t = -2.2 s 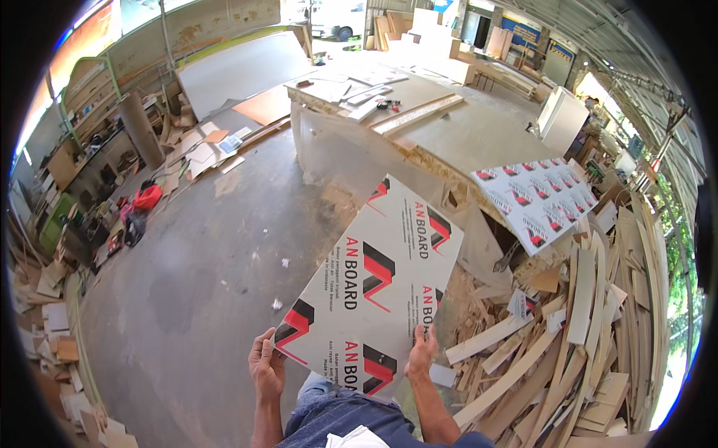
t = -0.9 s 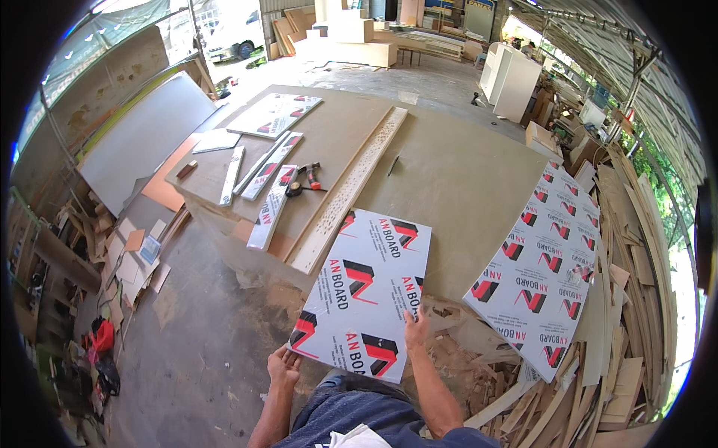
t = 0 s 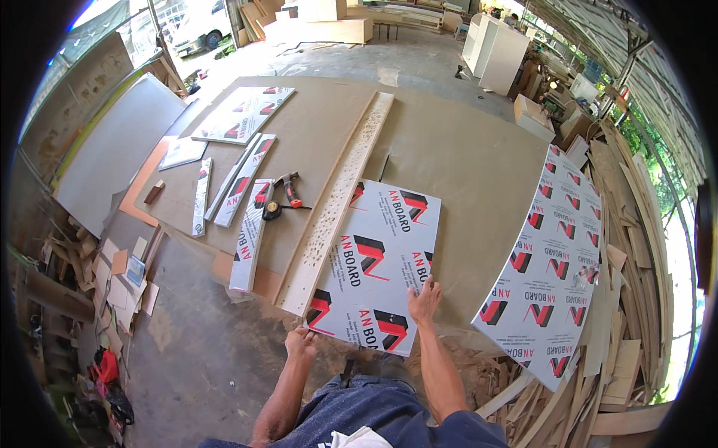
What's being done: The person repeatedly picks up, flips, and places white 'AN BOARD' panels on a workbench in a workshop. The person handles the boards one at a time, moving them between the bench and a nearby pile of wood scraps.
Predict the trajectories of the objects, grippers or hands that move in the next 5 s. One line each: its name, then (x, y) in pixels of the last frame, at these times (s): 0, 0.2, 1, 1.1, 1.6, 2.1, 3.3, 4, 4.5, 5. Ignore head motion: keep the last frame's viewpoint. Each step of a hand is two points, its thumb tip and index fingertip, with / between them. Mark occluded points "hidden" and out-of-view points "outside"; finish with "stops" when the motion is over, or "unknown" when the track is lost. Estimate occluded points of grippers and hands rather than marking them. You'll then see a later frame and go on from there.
white AN BOARD panel: (376, 267) (377, 268) (380, 257) (381, 256) (387, 242) (395, 211) (402, 181) (410, 154) (412, 148) (431, 145)
left hand: (304, 331)/(304, 322) (298, 335)/(291, 330) (318, 332)/(327, 304) (318, 329)/(328, 303) (323, 311)/(328, 286) (334, 273)/(340, 249) (341, 233)/(350, 212) (358, 195)/(364, 178) (361, 189)/(366, 172) (365, 176)/(369, 162)
right hand: (409, 289)/(429, 277) (390, 337)/(413, 307) (384, 346)/(397, 310) (383, 345)/(397, 309) (386, 330)/(400, 294) (395, 289)/(409, 255) unknown

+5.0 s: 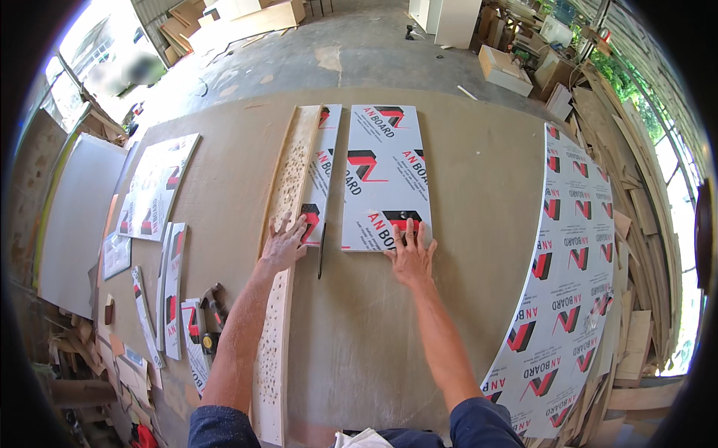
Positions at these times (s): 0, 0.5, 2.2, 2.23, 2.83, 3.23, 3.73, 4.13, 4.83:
white AN BOARD panel: (386, 175) (394, 182) (397, 182) (397, 182) (397, 182) (397, 182) (397, 182) (426, 164) (393, 177)
narrow AN BOARD strip: (322, 171) (324, 147) (503, 416) (506, 420) (501, 409) (505, 413) (389, 391) (267, 343) (205, 356)
left hand: (303, 250)/(304, 225) (328, 195)/(312, 184) (460, 401)/(462, 391) (464, 401)/(466, 390) (453, 408)/(446, 397) (452, 425)/(452, 409) outside/(325, 446) outside/(250, 439) (231, 423)/(210, 422)
right hand: (387, 251)/(396, 227) (398, 258)/(410, 233) (553, 416)/(556, 418) (551, 419)/(554, 420) (546, 420)/(551, 415) (563, 411)/(564, 407) (468, 323)/(473, 308) (419, 242)/(433, 232) (413, 204)/(440, 200)

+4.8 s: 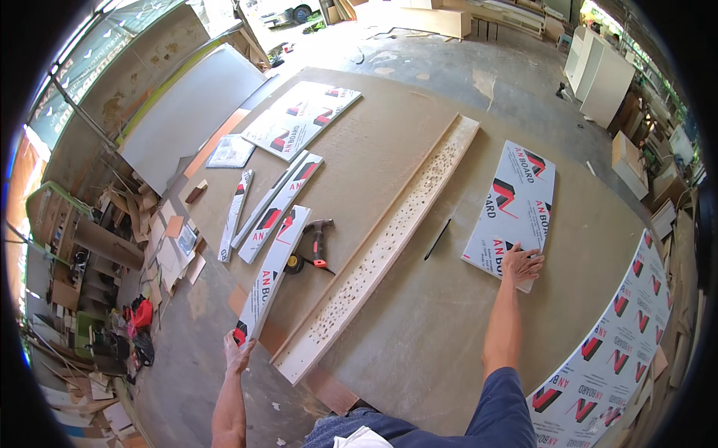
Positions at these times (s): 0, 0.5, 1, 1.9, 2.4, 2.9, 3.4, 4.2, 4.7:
white AN BOARD panel: (514, 212) (514, 243) (480, 327) (361, 392) (343, 391) (365, 365) (387, 342) (427, 286) (429, 284)
left hand: (254, 342)/(234, 330) (257, 335)/(235, 325) (415, 371)/(402, 344) (283, 416)/(280, 407) (271, 411)/(274, 407) (296, 393)/(292, 388) (325, 388)/(323, 393) (362, 341)/(360, 348) (350, 342)/(349, 323)
right hand: (519, 243)/(540, 250) (518, 284)/(543, 293) (464, 371)/(488, 381) (422, 399)/(431, 384) (388, 393)/(401, 384) (396, 369)/(420, 362) (416, 342)/(440, 338) (455, 283)/(473, 280) (384, 368)/(406, 347)

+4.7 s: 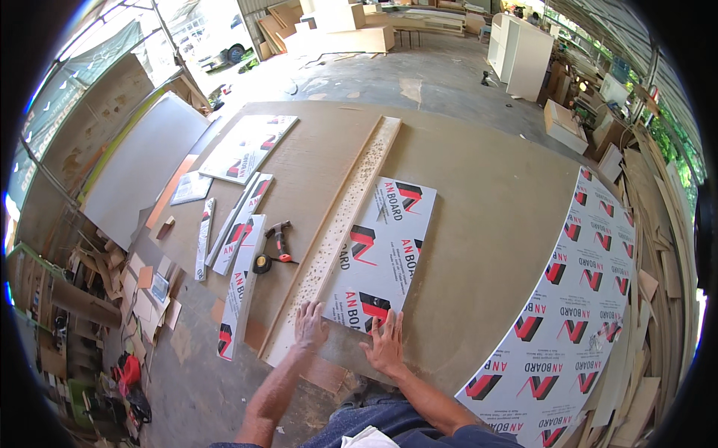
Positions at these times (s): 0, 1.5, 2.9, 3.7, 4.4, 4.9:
white AN BOARD panel: (381, 252) (410, 179) (442, 174) (439, 171) (445, 215) (438, 247)
narrow AN BOARD strip: hidden hidden (390, 141) (227, 205) (239, 276) (243, 272)
left hand: (327, 324)/(321, 306) (356, 229)/(363, 213) (376, 167)/(371, 168) (211, 282)/(204, 276) (253, 351)/(231, 338) (242, 340)/(225, 323)
right hand: (364, 340)/(378, 315) (406, 240)/(409, 223) (452, 229)/(457, 213) (431, 219)/(459, 201) (423, 280)/(465, 257) unknown

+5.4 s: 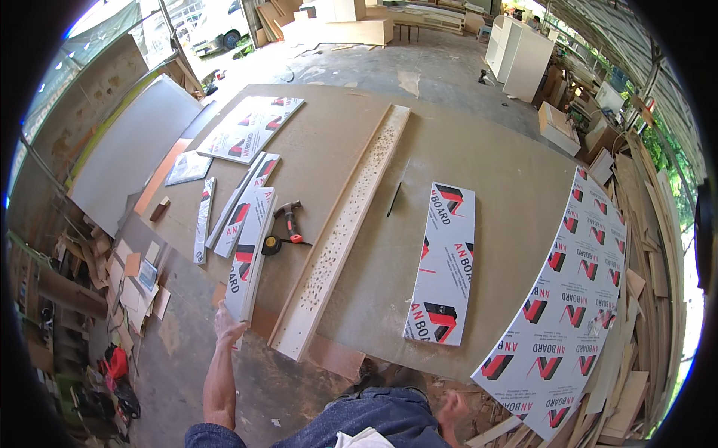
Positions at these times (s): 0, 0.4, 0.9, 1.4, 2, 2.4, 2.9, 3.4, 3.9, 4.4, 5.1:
left hand: (246, 324)/(225, 305) (240, 315)/(207, 301) (290, 432)/(284, 433) outside/(299, 447) outside/(280, 445) outside outside/(291, 447) (305, 416)/(297, 411) (268, 423)/(266, 423) (210, 392)/(212, 392) (162, 290)/(164, 288)
right hand: (454, 393)/(449, 393) (533, 434)/(525, 421) (541, 408)/(531, 401) (524, 391)/(515, 391) (514, 388)/(508, 391) (512, 388)/(507, 390) (509, 389)/(505, 391) (447, 399)/(450, 396) (375, 346)/(379, 347) (228, 292)/(235, 282) (237, 240)/(256, 232)

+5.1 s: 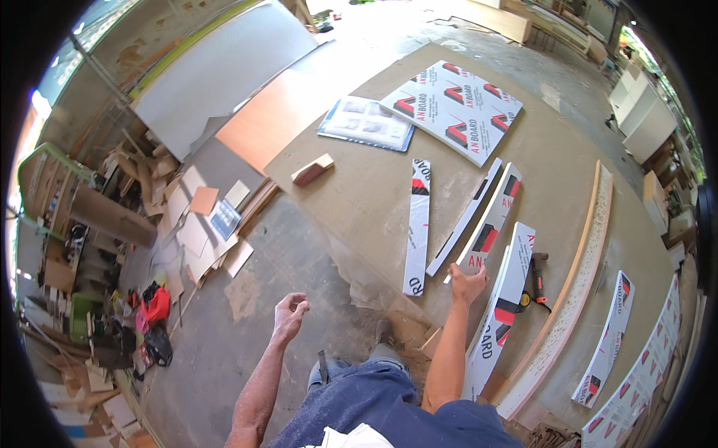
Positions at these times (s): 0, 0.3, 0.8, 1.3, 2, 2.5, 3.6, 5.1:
short AN BOARD strip with red logos: (488, 224) (501, 186) (506, 138) (509, 139) (506, 138) (505, 141) (476, 214) (461, 271)
short AN BOARD strip with black lettering: (417, 227) (417, 227) (417, 227) (417, 227) (417, 227) (417, 227) (421, 225) (419, 298)
very thin white board offcut: (466, 217) (466, 217) (466, 217) (466, 217) (466, 217) (466, 217) (466, 217) (461, 291)
left hand: (307, 301)/(306, 296) (357, 216)/(358, 209) (380, 197)/(380, 182) (379, 198)/(381, 181) (379, 200)/(380, 182) (380, 198)/(380, 181) (426, 243)/(414, 217) (430, 288)/(436, 279)
right hand: (453, 267)/(479, 264) (468, 223)/(489, 226) (482, 163)/(503, 168) (486, 157)/(504, 168) (484, 156)/(500, 166) (482, 160)/(499, 171) (433, 249)/(467, 259) (385, 341)/(419, 340)

